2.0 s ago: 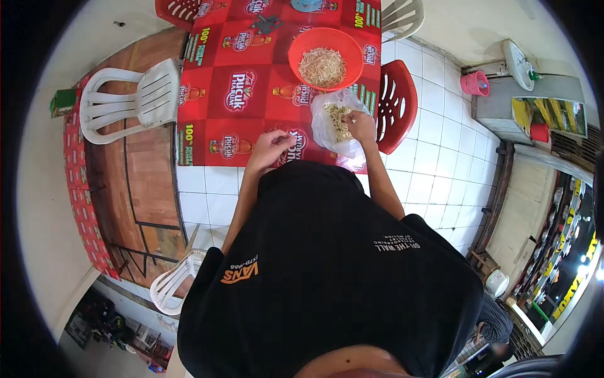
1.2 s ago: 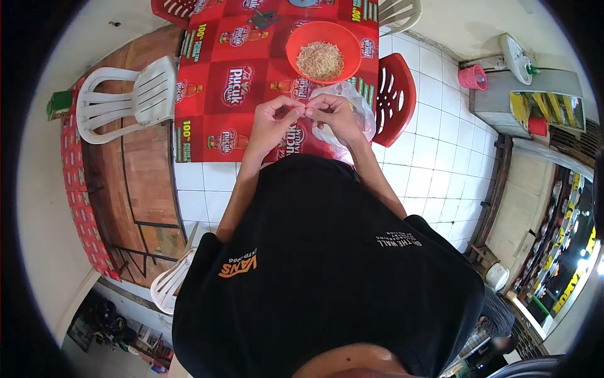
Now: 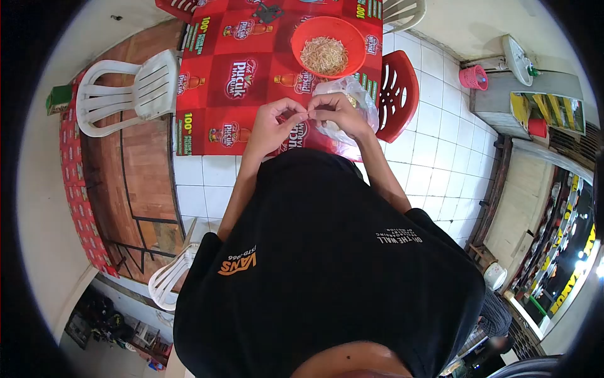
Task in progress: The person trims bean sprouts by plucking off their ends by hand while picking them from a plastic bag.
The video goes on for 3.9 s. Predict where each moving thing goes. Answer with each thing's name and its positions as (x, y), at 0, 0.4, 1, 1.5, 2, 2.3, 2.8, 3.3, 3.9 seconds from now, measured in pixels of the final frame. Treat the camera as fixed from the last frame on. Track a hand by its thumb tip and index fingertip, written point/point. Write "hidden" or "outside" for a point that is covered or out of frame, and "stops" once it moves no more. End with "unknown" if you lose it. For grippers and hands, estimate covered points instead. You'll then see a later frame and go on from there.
pale bean sprout: (308, 114) (310, 121) (267, 117) (276, 116) (318, 72) hidden hidden hidden hidden
left hand: (304, 115)/(303, 112) (304, 120)/(306, 117) (262, 118)/(263, 118) (271, 120)/(272, 117) (289, 124)/(290, 119) (292, 126)/(294, 125) (300, 129)/(295, 132) (307, 120)/(303, 123) (321, 114)/(322, 111)
right hand: (311, 116)/(310, 116) (315, 118)/(311, 119) (286, 120)/(286, 117) (283, 120)/(279, 113) (319, 71)/(323, 71) (329, 54)/(335, 52) (339, 111)/(340, 108) (345, 110)/(344, 110) (354, 101)/(354, 108)

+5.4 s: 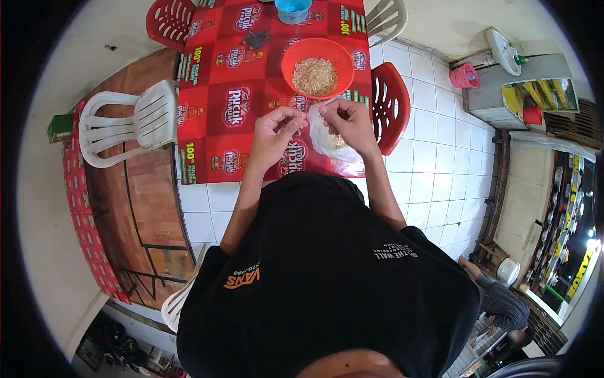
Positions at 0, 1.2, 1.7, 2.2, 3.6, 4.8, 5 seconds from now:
pale bean sprout: (308, 116) (303, 131) (276, 135) (280, 133) hidden hidden hidden
left hand: (300, 119)/(303, 117) (297, 131)/(296, 127) (274, 134)/(273, 134) (276, 133)/(275, 132) (386, 353)/outside (322, 160)/(320, 156) (317, 148)/(315, 138)
right hand: (322, 109)/(323, 117) (307, 131)/(305, 134) (293, 143)/(294, 141) (286, 137)/(283, 136) (344, 115)/(351, 110) (344, 130)/(346, 130) (331, 129)/(331, 128)

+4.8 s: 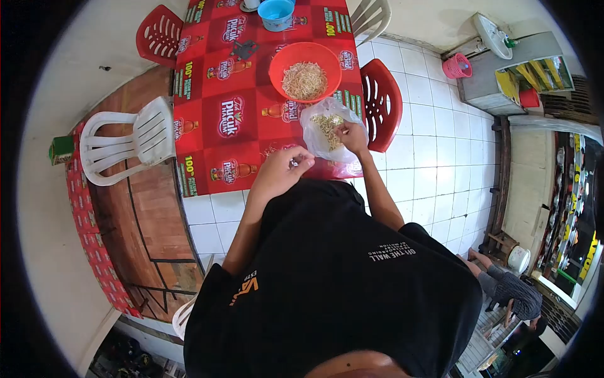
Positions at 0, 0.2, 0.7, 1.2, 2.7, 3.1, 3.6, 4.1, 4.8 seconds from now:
pale bean sprout: hidden (317, 131) (277, 154) (257, 169) (266, 155) (289, 127) (314, 85) hidden hidden
left hand: (312, 161)/(310, 157) (306, 150)/(304, 140) (271, 155)/(274, 155) (252, 173)/(254, 170) (265, 156)/(268, 156) (283, 142)/(285, 143) (276, 134)/(281, 132) (285, 134)/(293, 134) (287, 134)/(293, 135)
right hand: (336, 130)/(338, 131) (320, 130)/(321, 129) (282, 156)/(280, 153) (263, 171)/(265, 167) (272, 158)/(268, 155) (295, 127)/(294, 125) (313, 83)/(317, 80) (328, 135)/(327, 129) (334, 130)/(338, 129)

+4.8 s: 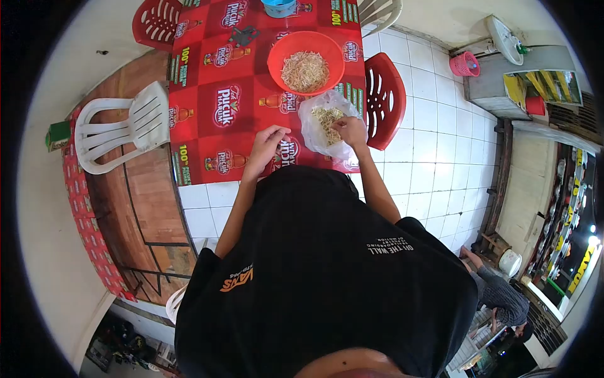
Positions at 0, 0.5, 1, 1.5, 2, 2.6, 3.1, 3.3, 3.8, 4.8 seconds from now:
pale bean sprout: hidden (336, 121) (328, 119) (293, 122) (288, 132) (291, 129) (266, 134) (251, 141) (264, 149) (290, 84)
left hand: (282, 130)/(290, 132) (286, 132)/(292, 134) (300, 134)/(302, 128) (287, 123)/(289, 122) (283, 132)/(282, 128) (288, 131)/(287, 129) (259, 129)/(263, 128) (245, 138)/(248, 137) (262, 149)/(264, 151) (288, 90)/(288, 85)
right hand: (333, 125)/(337, 124) (335, 118)/(339, 125) (329, 116)/(331, 126) (301, 124)/(298, 125) (295, 134)/(292, 133) (294, 132)/(294, 134) (289, 131)/(291, 132) (277, 141)/(279, 139) (300, 140)/(301, 135) (302, 144)/(304, 141)

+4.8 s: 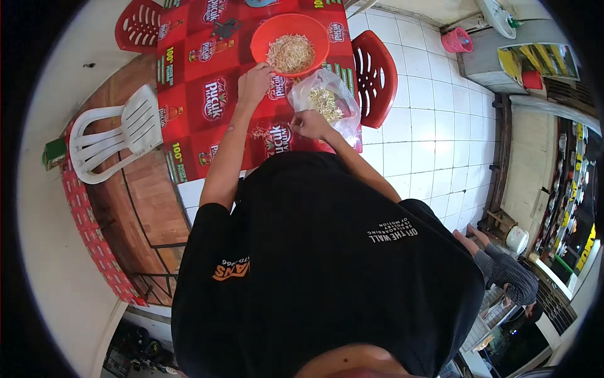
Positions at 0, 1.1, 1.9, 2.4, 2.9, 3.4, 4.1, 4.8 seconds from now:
pale bean sprout: (291, 124) (270, 116) (265, 128) (257, 142) (247, 153) (253, 166) (251, 155) (268, 134)
left hand: (273, 75)/(273, 70) (265, 114)/(269, 113) (259, 128)/(264, 128) (252, 141)/(255, 139) (245, 157)/(247, 156) (250, 168)/(249, 166) (247, 159)/(246, 156) (266, 137)/(268, 134)
right hand: (293, 127)/(295, 125) (275, 120)/(274, 116) (269, 127)/(270, 123) (261, 140)/(262, 137) (250, 155)/(250, 156) (254, 162)/(256, 167) (267, 140)/(270, 138) (272, 133)/(270, 131)

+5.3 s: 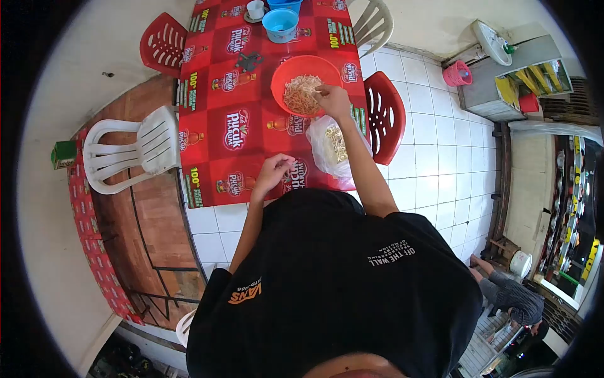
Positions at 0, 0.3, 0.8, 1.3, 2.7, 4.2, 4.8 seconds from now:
left hand: (290, 160)/(294, 159) (288, 155)/(293, 157) (285, 153)/(289, 147) (287, 153)/(291, 148) (303, 151)/(306, 151) (294, 147)/(294, 147) (285, 151)/(287, 154)
right hand: (316, 93)/(319, 90) (342, 135)/(341, 133) (340, 146)/(339, 145) (339, 147)/(338, 143) (343, 142)/(346, 143) (303, 146)/(300, 144) (305, 143)/(302, 146)

